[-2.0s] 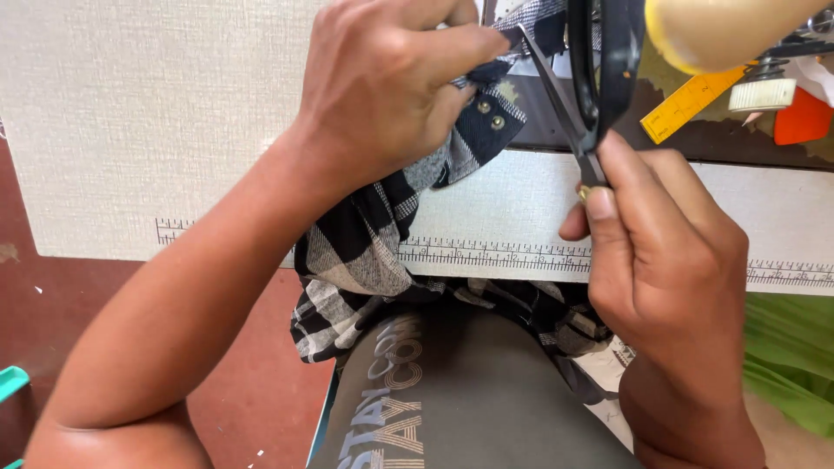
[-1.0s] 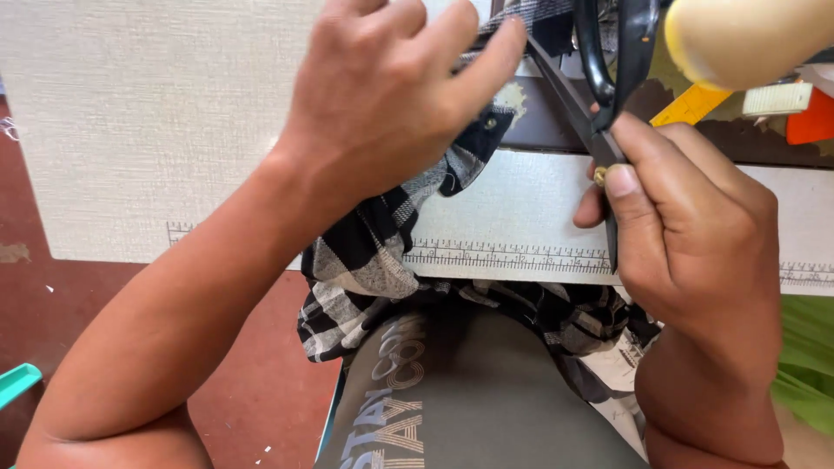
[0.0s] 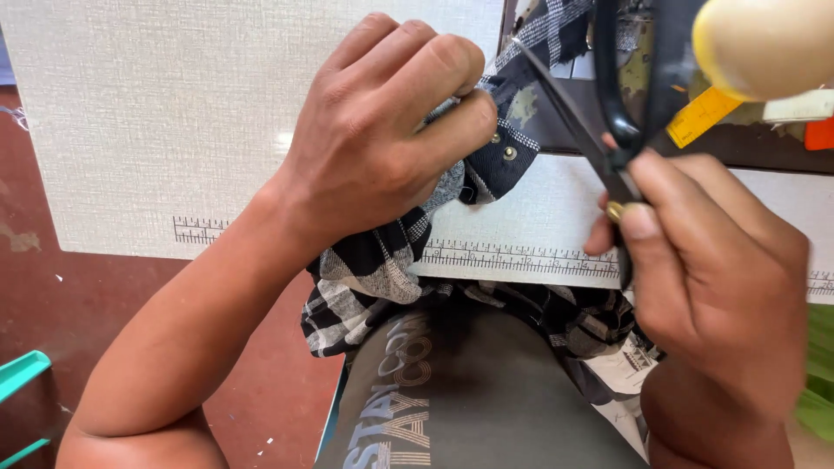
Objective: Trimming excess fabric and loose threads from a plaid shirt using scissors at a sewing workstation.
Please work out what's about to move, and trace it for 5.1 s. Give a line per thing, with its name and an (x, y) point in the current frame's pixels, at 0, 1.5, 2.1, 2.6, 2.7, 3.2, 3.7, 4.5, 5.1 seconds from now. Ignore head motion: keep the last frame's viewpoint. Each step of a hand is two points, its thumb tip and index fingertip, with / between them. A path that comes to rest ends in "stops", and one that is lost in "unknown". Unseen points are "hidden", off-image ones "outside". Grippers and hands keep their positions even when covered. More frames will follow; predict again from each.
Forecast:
black tailor scissors: (616, 159) (565, 153) (603, 216) (650, 267) (661, 258) (560, 176) (575, 207) (569, 205) (655, 257)
black and white plaid shirt: (378, 261) (384, 283) (392, 311) (420, 297) (398, 291) (393, 296) (391, 309) (416, 312) (482, 312)
left hand: (464, 69)/(458, 117) (468, 91)/(443, 160) (474, 149)/(431, 221) (432, 175)/(427, 212) (416, 125)/(444, 139) (433, 128)/(428, 168) (444, 168)/(424, 213) (427, 173)/(430, 206) (432, 210)/(432, 263)
right hand: (638, 191)/(603, 160) (584, 187)/(558, 137) (619, 246)/(585, 251) (663, 311)/(634, 236) (679, 302)/(645, 223) (542, 206)/(540, 153) (569, 239)/(585, 220) (556, 228)/(558, 213) (641, 287)/(634, 216)

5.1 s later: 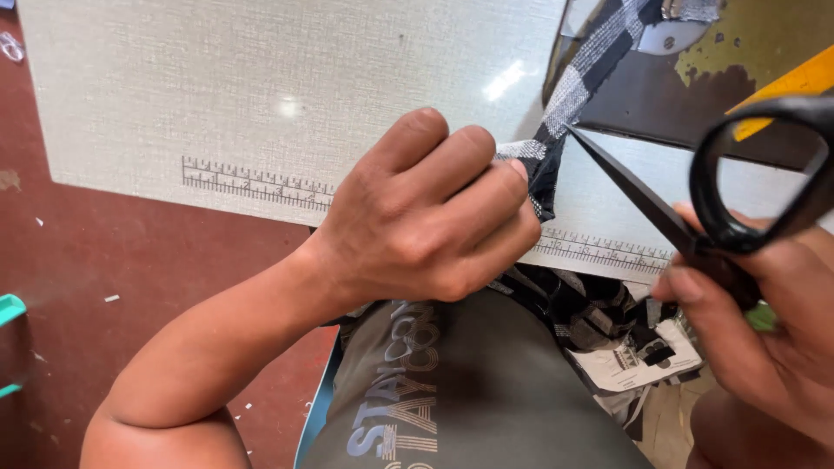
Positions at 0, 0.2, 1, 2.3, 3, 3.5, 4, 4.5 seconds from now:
black tailor scissors: (706, 248) (651, 211) (611, 175) (674, 224) (700, 227) (632, 227) (706, 273) (681, 273)
black and white plaid shirt: (534, 284) (569, 291) (577, 299) (530, 304) (334, 275) (334, 272) (336, 279) (327, 278)
left hand: (494, 166)/(479, 228) (534, 187)/(493, 249) (544, 209)/(500, 264) (506, 172)/(490, 203) (509, 199)/(516, 212) (526, 217)/(507, 244) (520, 250)/(512, 268) (502, 288)/(507, 282)
right hand: (685, 279)/(689, 203) (646, 226)/(642, 204) (637, 196)/(620, 183) (639, 223)/(656, 203) (671, 223)/(680, 207) (617, 214)/(635, 231) (659, 268)/(684, 239) (651, 276)/(672, 254)

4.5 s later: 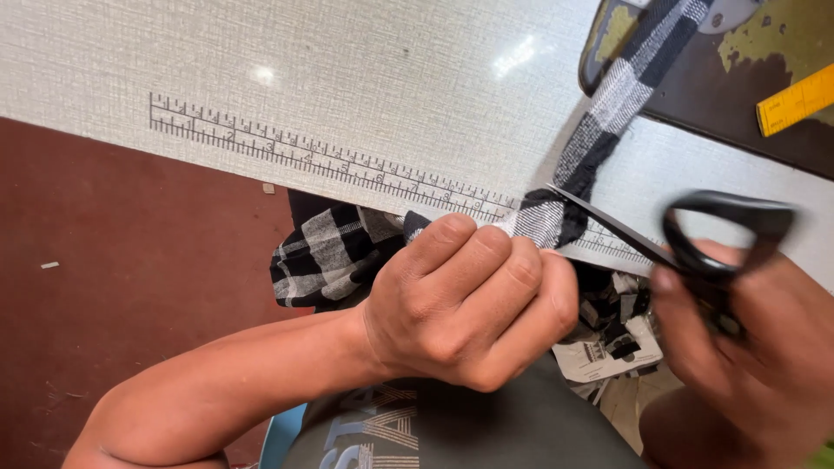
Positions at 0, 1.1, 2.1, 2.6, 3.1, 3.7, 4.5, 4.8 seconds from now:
black tailor scissors: (697, 271) (711, 285) (669, 273) (726, 296) (707, 266) (680, 270) (736, 291) (738, 290)
black and white plaid shirt: (339, 254) (346, 246) (347, 250) (338, 249) (335, 251) (364, 240) (352, 254) (345, 278)
left hand: (550, 275)/(542, 270) (546, 233)/(520, 279) (543, 229)/(510, 285) (543, 233)/(513, 282) (505, 231)/(538, 194) (559, 236)/(547, 239) (511, 284)/(523, 203) (508, 295)/(500, 283)
right hand: (666, 273)/(689, 251) (663, 273)/(694, 251) (633, 255)/(647, 242) (665, 296)/(683, 266) (652, 252)/(676, 242) (644, 263)/(662, 239) (724, 297)/(735, 274) (718, 296)/(736, 277)

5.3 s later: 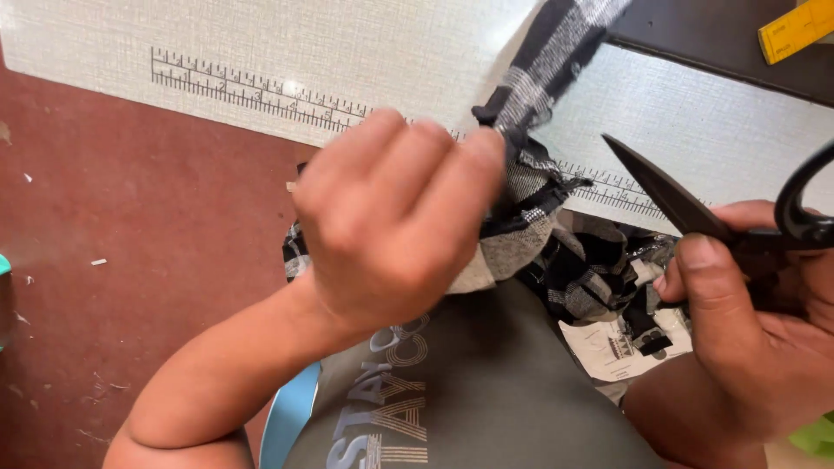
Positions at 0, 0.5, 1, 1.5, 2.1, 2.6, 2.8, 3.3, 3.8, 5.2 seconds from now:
black tailor scissors: (749, 248) (651, 205) (682, 240) (619, 225) (602, 237) (680, 247) (634, 235) (595, 225) (582, 224) (541, 238)
black and white plaid shirt: (508, 234) (333, 210) (381, 199) (372, 209) (372, 222) (343, 190) (356, 190) (361, 188) (360, 189) (358, 204)
left hand: (462, 119)/(471, 161) (508, 181)/(514, 211) (512, 230)/(502, 270) (502, 254)/(486, 293) (491, 297)/(478, 316) (430, 204)/(463, 197) (472, 221)/(473, 225) (469, 222)/(473, 227) (474, 225)/(462, 254) (445, 266)/(441, 294)
right hand: (699, 233)/(721, 219) (634, 183)/(639, 176) (645, 228)/(673, 205) (628, 225)/(660, 251) (610, 233)/(622, 241) (633, 223)/(660, 213) (592, 218)/(618, 202) (572, 211)/(587, 194) (572, 213)/(590, 192) (556, 231)/(562, 226)

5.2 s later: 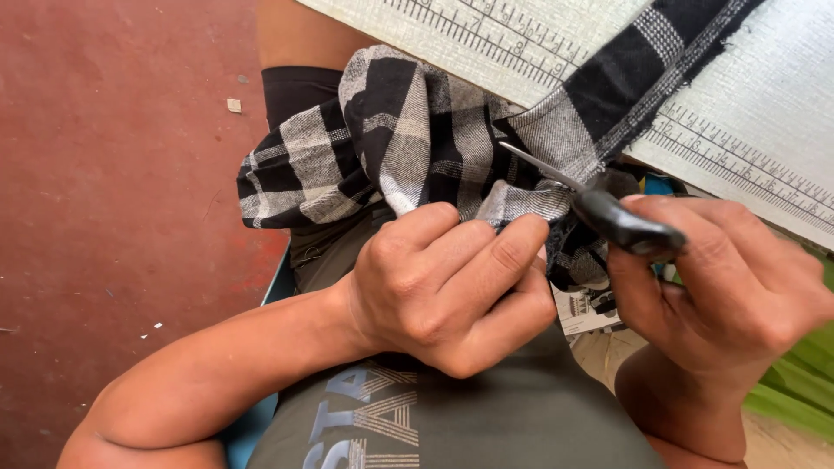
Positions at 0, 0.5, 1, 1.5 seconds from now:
black tailor scissors: (606, 212) (740, 277) (654, 241) (650, 244)
black and white plaid shirt: (404, 146) (383, 133) (394, 151) (404, 150)
left hand: (535, 249)/(511, 282) (529, 188)/(523, 188) (546, 223)/(516, 269) (549, 234)/(515, 277)
right hand: (628, 206)/(637, 200) (692, 249)/(725, 249) (632, 214)/(657, 204) (631, 230)/(651, 225)

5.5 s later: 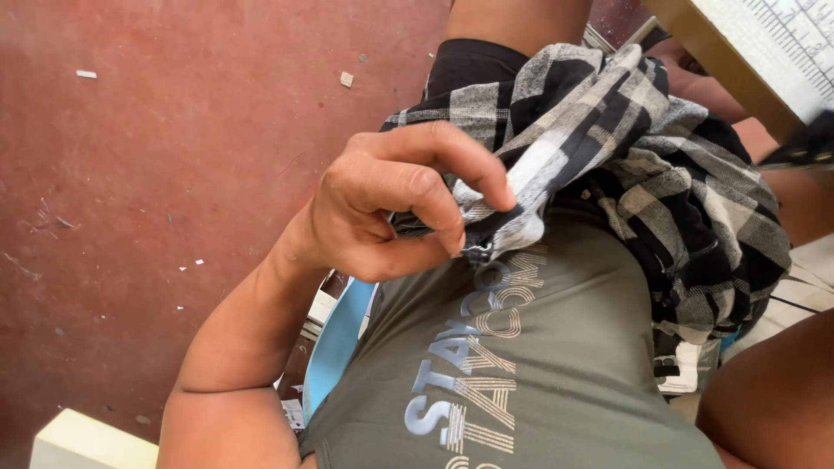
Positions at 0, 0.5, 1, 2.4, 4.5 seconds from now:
black and white plaid shirt: (612, 156) (671, 165) (649, 239) (799, 358) (706, 196)
left hand: (461, 220)/(449, 246) (489, 218)/(494, 212) (614, 145)/(549, 155) outside/(821, 318) outside

